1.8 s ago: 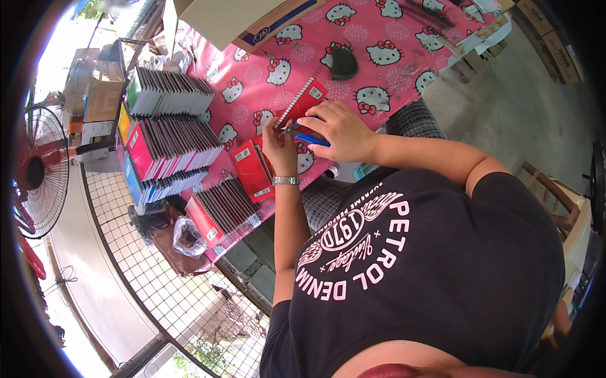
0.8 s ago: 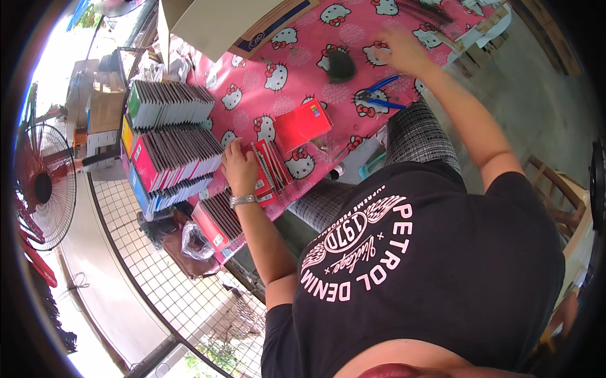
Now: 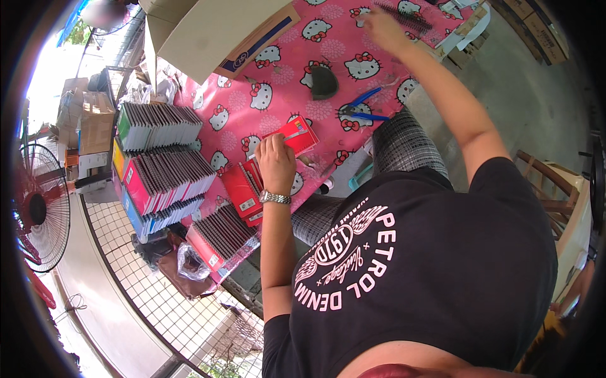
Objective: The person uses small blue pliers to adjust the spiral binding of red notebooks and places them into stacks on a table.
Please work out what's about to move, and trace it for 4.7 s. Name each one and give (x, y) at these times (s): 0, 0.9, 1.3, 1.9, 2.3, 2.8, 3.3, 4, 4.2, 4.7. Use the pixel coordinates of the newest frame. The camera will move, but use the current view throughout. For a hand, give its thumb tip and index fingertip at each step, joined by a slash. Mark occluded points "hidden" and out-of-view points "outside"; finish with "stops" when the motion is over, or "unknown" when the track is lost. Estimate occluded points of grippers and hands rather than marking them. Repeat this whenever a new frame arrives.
blue-handled pliers: (358, 108) (358, 108) (358, 108) (358, 108) (358, 108) (358, 108) (358, 108) (357, 117) stops
dark green pad: (323, 82) (323, 82) (323, 82) (301, 117) (300, 120) (296, 119) (273, 132) (275, 121) (273, 109) (312, 66)
red notebook: (296, 137) (295, 135) (295, 137) (297, 140) (297, 140) (296, 143) (291, 140) (290, 135) (291, 134) (285, 121)
black spiral coil: hidden (298, 122) (300, 125) (321, 130) (324, 130) (311, 127) (294, 130) (288, 128) (286, 126) (278, 114)
left hand: (287, 145)/(282, 135) (292, 134)/(286, 125) (298, 137)/(291, 127) (307, 139)/(294, 132) (306, 139)/(291, 130) (295, 139)/(284, 130) (282, 140)/(270, 132) (281, 138)/(270, 137) (278, 136)/(271, 135) (274, 135)/(266, 132)
right hand: (362, 26)/(355, 20) (307, 130)/(296, 117) (305, 128)/(292, 113) (309, 122)/(302, 124) (308, 125)/(297, 124) (300, 122)/(288, 121) (285, 129)/(274, 129) (284, 122)/(279, 122) (291, 105)/(290, 106) (355, 130)/(350, 109)

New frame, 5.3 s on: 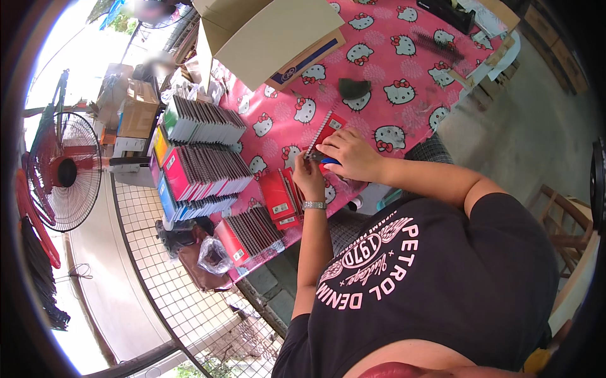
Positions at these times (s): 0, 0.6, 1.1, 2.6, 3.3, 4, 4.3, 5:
blue-handled pliers: (325, 160) (384, 131) (410, 111) stops
dark green pad: (353, 89) (353, 89) (353, 89) (353, 89) (353, 89) (353, 89) (344, 92) (337, 136)
red notebook: (328, 133) (276, 190) stops
black spiral coil: (319, 133) (274, 180) hidden hidden hidden hidden hidden hidden
black spiral coil: hidden hidden hidden (351, 139) (346, 134) hidden hidden (341, 146)
left hand: (310, 157)/(307, 152) (261, 181)/(262, 175) (317, 170)/(310, 163) (333, 176)/(336, 163) (324, 145)/(319, 139) (335, 150)/(331, 141) (329, 151)/(324, 140) (325, 157)/(318, 148)
right hand: (328, 166)/(321, 148) (385, 137)/(382, 121) (425, 52)/(428, 43) (355, 143)/(347, 137) (343, 134)/(337, 130) (335, 115)/(339, 101) (339, 105)/(342, 88) (341, 138)/(332, 139)

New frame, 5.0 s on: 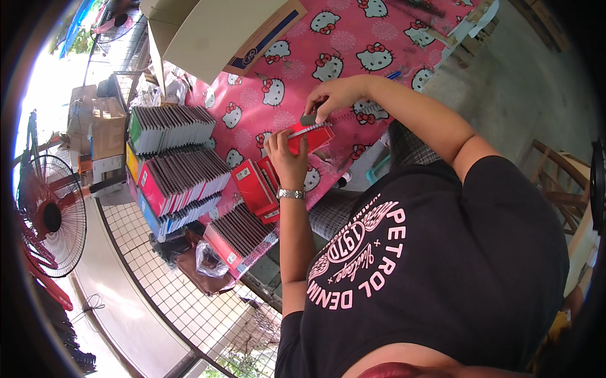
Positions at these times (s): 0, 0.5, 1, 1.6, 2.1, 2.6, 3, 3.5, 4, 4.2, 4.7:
blue-handled pliers: (390, 77) (390, 77) (390, 77) (390, 77) (360, 107) (310, 159) (292, 167) (375, 108) (379, 99) stops
dark green pad: (310, 117) (299, 112) (290, 119) (281, 126) (329, 66) stops
red notebook: (311, 137) (307, 137) (305, 135) (304, 134) (301, 122) (301, 121) (300, 121) (239, 206) (252, 198) stops
black spiral coil: (317, 126) (306, 129) (302, 128) (300, 131) (293, 118) (293, 119) (290, 122) (239, 198) hidden hidden hidden
left hand: (302, 139)/(292, 131) (293, 140)/(282, 136) (293, 140)/(282, 135) (293, 141)/(279, 135) (280, 141)/(279, 139) (285, 143)/(283, 139) (286, 148)/(282, 142) (219, 191)/(218, 185) (319, 151)/(313, 143) (312, 156)/(311, 147) (307, 133)/(299, 126)
right hand: (315, 117)/(306, 119) (302, 108)/(291, 117) (294, 119)/(284, 124) (289, 124)/(283, 128) (362, 98)/(352, 68) (320, 157)/(308, 139) (304, 160)/(296, 147) (370, 103)/(361, 89) (403, 12)/(401, 5) (373, 36)/(364, 26) (326, 114)/(319, 111)

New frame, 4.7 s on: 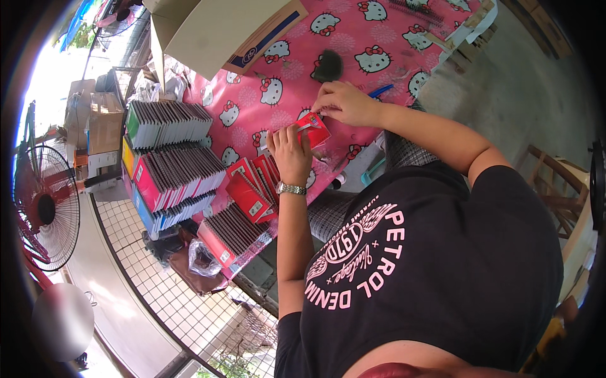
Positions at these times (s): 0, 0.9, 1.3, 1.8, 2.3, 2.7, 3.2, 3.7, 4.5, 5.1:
blue-handled pliers: (378, 94) (378, 94) (378, 94) (378, 94) (378, 94) (378, 94) (378, 94) (353, 136) (308, 146) (284, 185)
dark green pad: (328, 66) (328, 66) (302, 115) (302, 119) (302, 118) (295, 118) (300, 91) (325, 73) stops
red notebook: (309, 132) (309, 133) (308, 135) (309, 135) (309, 136) (305, 136) (301, 133) (297, 122) (246, 153) (253, 149)
black spiral coil: (322, 112) (322, 122) (332, 126) (328, 126) (313, 130) (300, 131) (294, 128) (289, 117) (238, 154) (249, 150)
left hand: (304, 132)/(296, 126) (311, 134)/(303, 125) (307, 139)/(293, 132) (312, 138)/(296, 128) (313, 136)/(293, 128) (291, 140)/(279, 130) (282, 138)/(276, 132) (280, 141)/(278, 139) (253, 173)/(246, 167) (255, 180)/(248, 173)
right hand: (323, 114)/(316, 111) (317, 129)/(310, 119) (315, 117)/(304, 117) (317, 122)/(306, 122) (313, 121)/(299, 122) (303, 125)/(293, 124) (308, 102)/(301, 86) (360, 140)/(351, 121) (308, 157)/(298, 143) (278, 182)/(270, 178)

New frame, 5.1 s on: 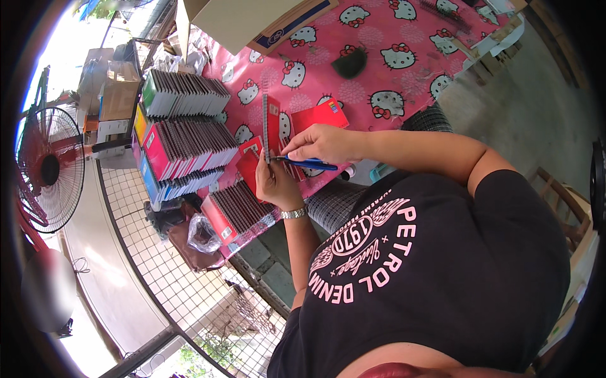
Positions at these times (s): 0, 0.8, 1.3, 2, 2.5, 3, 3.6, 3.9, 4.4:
blue-handled pliers: (301, 163) (400, 74) stops
red notebook: (272, 126) (264, 157) (263, 164) stops
red notebook: (319, 118) (319, 118) (324, 115) (325, 115) (324, 115) (329, 119) stops
black spiral coil: hidden hidden hidden (354, 99) (351, 102) (347, 103) (342, 108) (342, 110) (342, 114)
left hand: (269, 158)/(262, 150) (267, 168)/(253, 165) (332, 138)/(334, 125) (332, 138)/(334, 124) (332, 139)/(332, 128) (314, 127)/(318, 117) (324, 118)/(319, 111) (324, 118)/(320, 111) (329, 121)/(323, 111)
right hand: (293, 161)/(285, 157) (429, 21)/(434, 16) (414, 40)/(410, 31) (356, 104)/(348, 97) (356, 108)/(349, 102) (350, 108)/(343, 99) (344, 109)/(333, 105) (347, 110)/(331, 107) (338, 113)/(329, 105)

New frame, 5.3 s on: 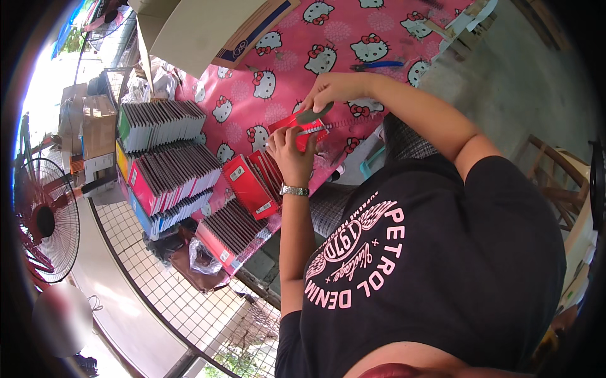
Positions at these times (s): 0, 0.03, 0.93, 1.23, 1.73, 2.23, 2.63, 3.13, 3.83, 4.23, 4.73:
blue-handled pliers: (371, 66) (371, 66) (371, 66) (371, 66) (370, 81) (292, 149) (296, 150) (310, 140) (364, 96) stops
dark green pad: (312, 113) (312, 114) (290, 119) (291, 121) (324, 64) stops
red notebook: (304, 133) (304, 134) (302, 133) (302, 132) (295, 117) (295, 114) (293, 113) (272, 129) (249, 188) stops
red notebook: hidden hidden hidden hidden (297, 140) (297, 140) (297, 140) (297, 140) (298, 127) stops
black spiral coil: (333, 125) (331, 124) (305, 126) (300, 126) (287, 113) (285, 113) (283, 113) (265, 131) hidden hidden hidden
left hand: (312, 136)/(297, 127) (312, 135)/(297, 126) (293, 137)/(280, 130) (290, 137)/(278, 130) (280, 138)/(277, 134) (281, 140)/(275, 133) (282, 142)/(276, 133) (262, 157)/(255, 148) (312, 142)/(305, 129) (297, 134)/(294, 126) (313, 120)/(303, 122)
right hand: (320, 112)/(309, 115) (320, 113)/(309, 116) (298, 116)/(286, 122) (301, 117)/(292, 119) (373, 95)/(370, 68) (309, 157)/(297, 138) (308, 158)/(296, 138) (316, 143)/(308, 130) (399, 12)/(402, 3) outside outside

